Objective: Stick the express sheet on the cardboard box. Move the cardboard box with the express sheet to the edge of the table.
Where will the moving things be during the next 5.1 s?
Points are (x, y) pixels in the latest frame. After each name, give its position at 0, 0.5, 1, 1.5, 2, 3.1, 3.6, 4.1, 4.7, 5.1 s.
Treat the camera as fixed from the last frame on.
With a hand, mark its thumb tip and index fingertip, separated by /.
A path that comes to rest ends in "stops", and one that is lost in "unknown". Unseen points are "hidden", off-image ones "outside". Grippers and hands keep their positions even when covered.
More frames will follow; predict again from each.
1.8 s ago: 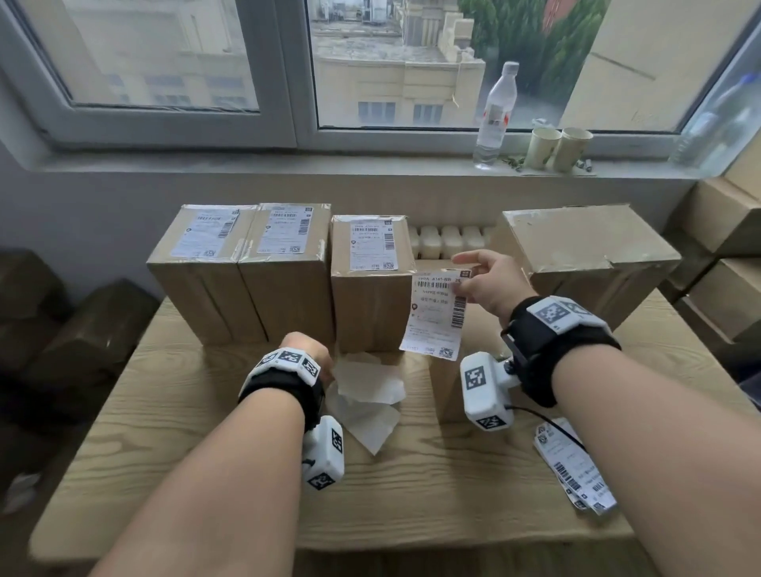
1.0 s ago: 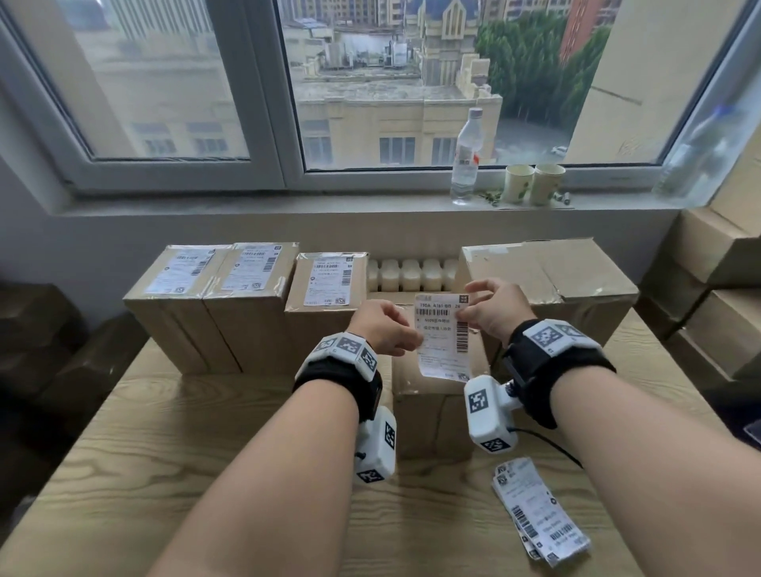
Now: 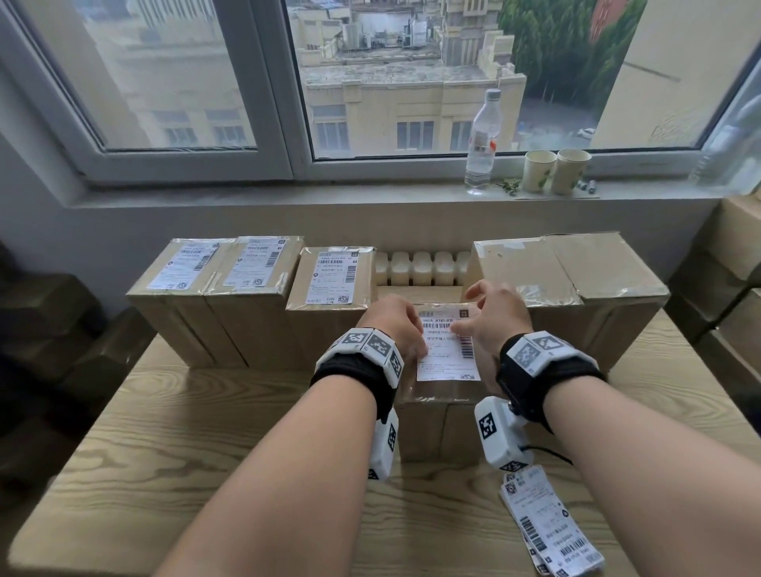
white express label: (446, 343) (445, 348) (444, 347) (445, 352) (438, 342) (418, 275) stops
taped cardboard box: (442, 384) (442, 384) (442, 384) (441, 380) (435, 372) (420, 304) stops
taped cardboard box: (527, 288) (527, 288) (527, 288) (527, 288) (527, 288) (527, 288) (527, 288) (533, 300) (539, 303) (545, 318)
left hand: (427, 350)/(422, 334) (442, 370)/(430, 313) (438, 386)/(422, 317) (428, 394)/(420, 325) (414, 381)/(405, 314) (387, 289)/(390, 274) (459, 271)/(461, 262) (508, 316)/(485, 278) (501, 313)/(502, 312) (507, 331)/(487, 310)
right hand: (451, 327)/(464, 300) (449, 335)/(454, 309) (450, 378)/(465, 318) (465, 393)/(468, 320) (471, 362)/(475, 336) (452, 304)/(445, 293) (527, 270)/(511, 271) (579, 289)/(588, 302) (587, 312)/(598, 329) (573, 322)/(584, 323)

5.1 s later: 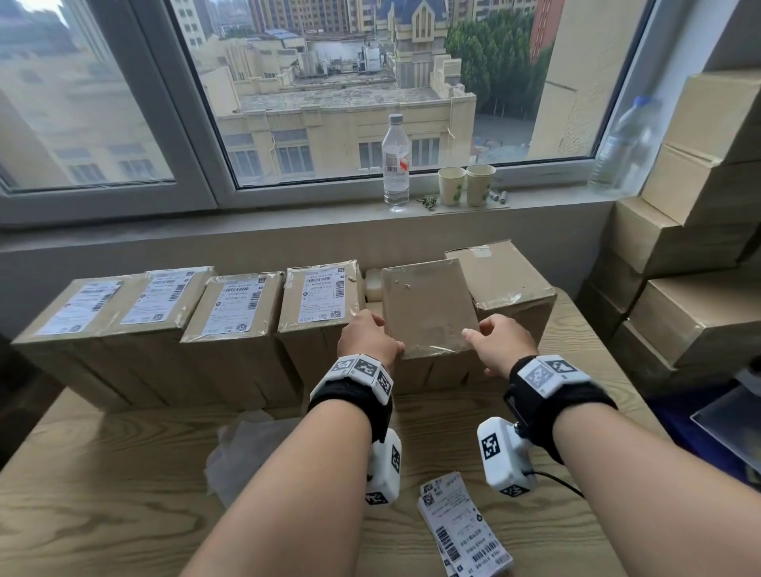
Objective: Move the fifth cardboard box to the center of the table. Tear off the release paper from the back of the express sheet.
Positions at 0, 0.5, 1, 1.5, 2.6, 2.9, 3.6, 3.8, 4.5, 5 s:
taped cardboard box: (428, 328) (423, 372) (408, 416) (331, 441) (360, 425) stops
white express label: (466, 526) (466, 526) (466, 526) (466, 526) (466, 526) (437, 522) (458, 430) (442, 388) (393, 379) (366, 315)
white express label: (446, 562) (446, 562) (446, 562) (446, 562) (446, 562) (429, 550) (448, 464) (424, 434) (396, 426) (288, 357)
left hand: (404, 344)/(386, 325) (388, 323)/(381, 330) (351, 347)/(348, 364) (300, 407)/(264, 414) (264, 431)/(275, 463) (292, 496)/(295, 507) (262, 404)/(271, 420) (335, 340)/(337, 352) (353, 353)/(355, 353) (260, 347)/(261, 351)
right hand: (461, 330)/(476, 329) (455, 318)/(475, 336) (444, 345)/(456, 367) (360, 411)/(377, 421) (438, 506)/(463, 479) (429, 519)/(459, 486) (458, 407)/(457, 406) (435, 363)/(424, 356) (338, 338)/(370, 347) (379, 302)/(372, 310)

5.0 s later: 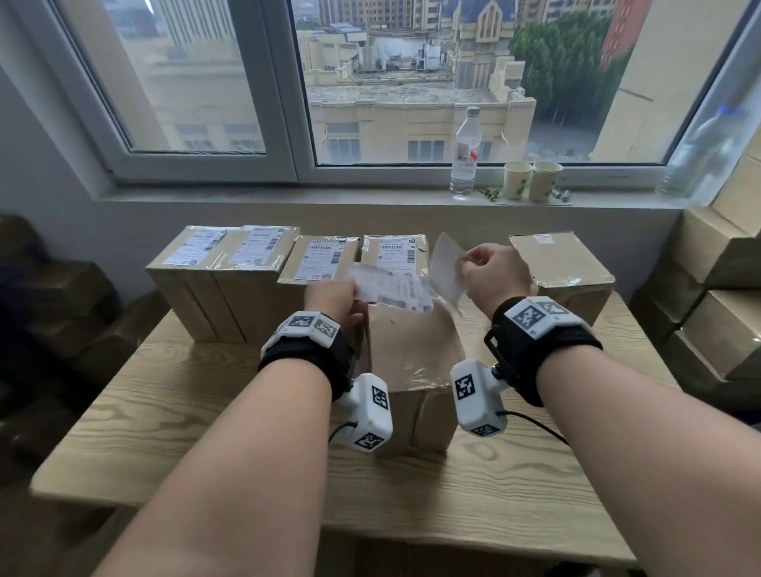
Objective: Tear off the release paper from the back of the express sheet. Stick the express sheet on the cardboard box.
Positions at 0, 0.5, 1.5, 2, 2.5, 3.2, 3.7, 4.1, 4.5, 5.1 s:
white express label: (447, 269) (348, 284) (372, 299) (381, 321) (373, 335) (383, 320) (385, 300) (257, 256) (236, 277) (269, 265)
white express label: (390, 287) (296, 335) hidden hidden hidden hidden hidden (324, 373) stops
translucent white release paper: hidden hidden hidden hidden hidden hidden (375, 277) (273, 298) (262, 345) hidden
left hand: (354, 286)/(358, 287) (270, 364)/(282, 360) (367, 284)/(368, 286) (385, 267)/(385, 276) (383, 273)/(385, 283) (380, 281)/(395, 275) (370, 283)/(368, 278) (248, 316)/(246, 319) (228, 364)/(230, 364) (317, 283)/(315, 287)
right hand: (462, 258)/(454, 265) (395, 262)/(400, 285) (406, 284)/(411, 283) (400, 279)/(401, 279) (392, 284)/(399, 280) (389, 267)/(392, 273) (379, 270)/(381, 254) (337, 254)/(336, 235) (331, 273)/(331, 260) (355, 265)/(353, 245)

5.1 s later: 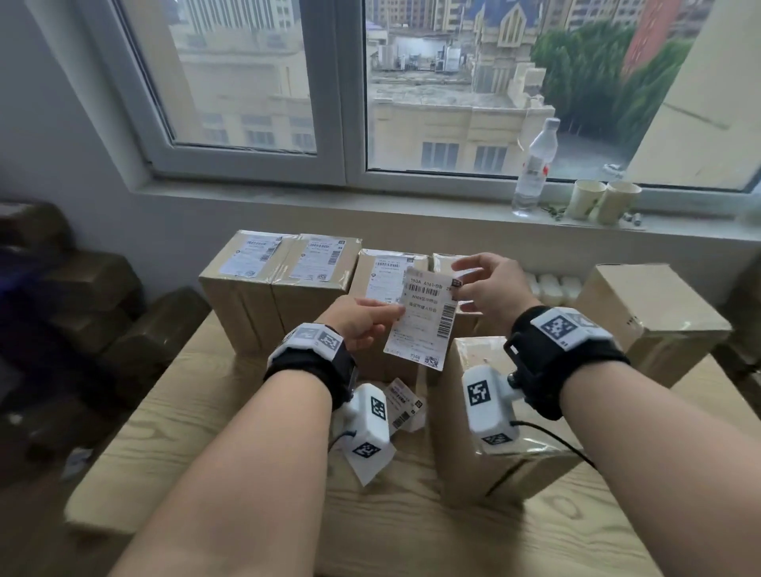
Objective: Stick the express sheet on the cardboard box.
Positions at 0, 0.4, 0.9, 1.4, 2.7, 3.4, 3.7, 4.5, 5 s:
taped cardboard box: (497, 440) (497, 440) (497, 440) (497, 440) (497, 440) (497, 440) (497, 440) (497, 440) (513, 436)
white express label: (423, 318) (481, 316) (518, 338) (526, 388) (524, 391) (510, 396) (510, 397) (513, 396) (522, 406)
left hand: (405, 312)/(399, 315) (455, 325)/(453, 321) (495, 354)/(484, 341) (517, 418)/(503, 390) (514, 413)/(495, 374) (492, 353)/(465, 340) (494, 347)/(467, 345) (503, 389)/(452, 348) (524, 442)/(478, 407)
right hand: (453, 296)/(451, 272) (510, 294)/(518, 265) (542, 349)/(552, 338) (542, 408)/(540, 377) (544, 377)/(553, 354) (514, 359)/(524, 337) (513, 347)/(527, 342) (522, 371)/(541, 375) (538, 412)/(549, 415)

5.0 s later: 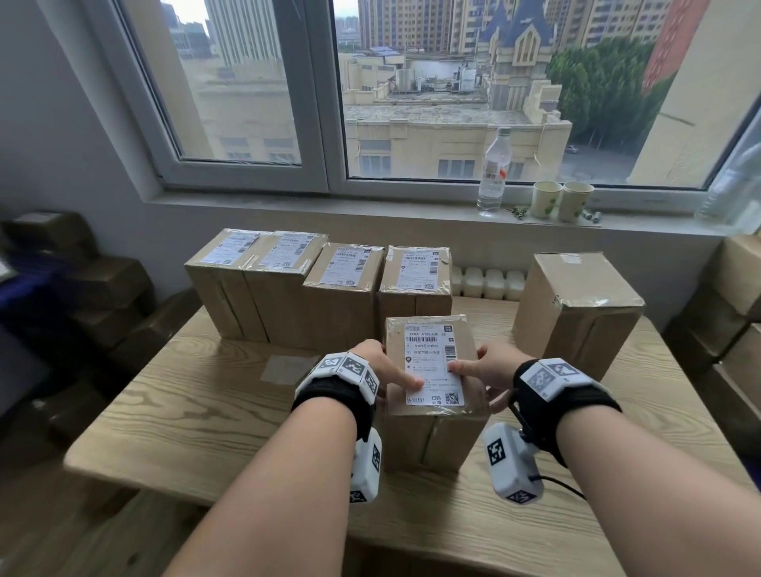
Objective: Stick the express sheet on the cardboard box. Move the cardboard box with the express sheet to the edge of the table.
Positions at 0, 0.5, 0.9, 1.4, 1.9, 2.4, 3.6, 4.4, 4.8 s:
taped cardboard box: (433, 395) (475, 393) (508, 351) (502, 295) (488, 292) stops
taped cardboard box: (578, 309) (578, 309) (578, 309) (578, 309) (578, 309) (578, 309) (603, 357) (531, 406) (532, 384)
white express label: (432, 364) (479, 349) (518, 303) (510, 254) (493, 261) (494, 273) stops
left hand: (426, 390)/(399, 368) (461, 372)/(448, 358) (495, 339)/(494, 313) (487, 266)/(475, 249) (468, 278)/(461, 257) (468, 261)/(472, 260) (573, 288)/(561, 273) (500, 354)/(498, 347) (470, 338)/(468, 342)
right hand: (444, 368)/(460, 374) (487, 349)/(514, 363) (525, 310)/(550, 318) (524, 273)/(543, 257) (514, 283)/(527, 263) (532, 272)/(531, 267) (644, 290)/(663, 314) (559, 353)/(573, 374) (523, 325)/(529, 312)

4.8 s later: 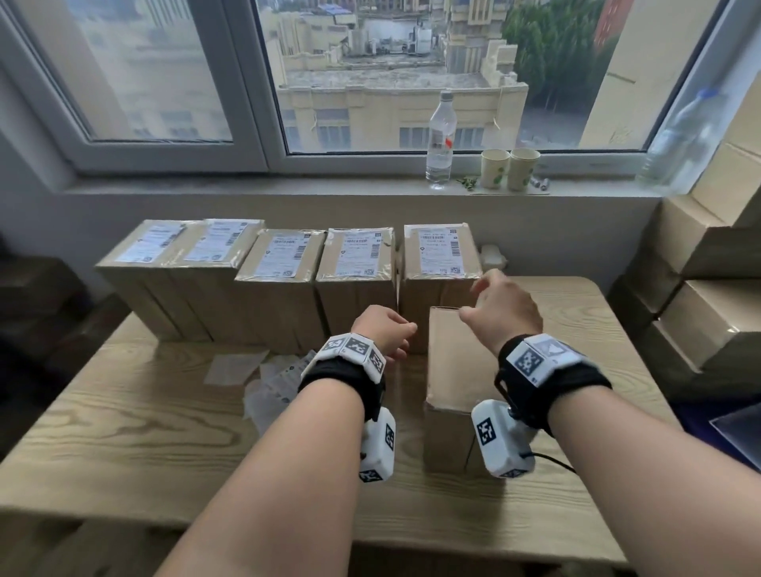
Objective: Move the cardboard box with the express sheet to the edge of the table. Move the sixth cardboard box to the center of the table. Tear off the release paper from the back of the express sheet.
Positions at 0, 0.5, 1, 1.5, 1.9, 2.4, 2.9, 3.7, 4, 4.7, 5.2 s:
white express label: (291, 375) (291, 375) (291, 375) (305, 379) (315, 377) (320, 364) (323, 345) (343, 320) (344, 320) (331, 332) (329, 344)
left hand: (414, 324)/(412, 328) (287, 342)/(295, 343) (281, 366)/(276, 365) (291, 375)/(291, 369) (306, 380)/(305, 382) (314, 361)/(315, 361) (314, 296)/(320, 310) (311, 346)/(317, 344) (315, 338)/(321, 339) (318, 320)/(319, 318) (314, 303)/(321, 307)
right hand: (464, 308)/(470, 294) (351, 327)/(345, 330) (324, 359)/(324, 366) (329, 365)/(332, 369) (338, 375)/(339, 380) (344, 338)/(345, 338) (343, 316)/(340, 316) (378, 294)/(375, 300) (381, 300)/(377, 305) (357, 299)/(353, 304) (351, 312)/(344, 315)

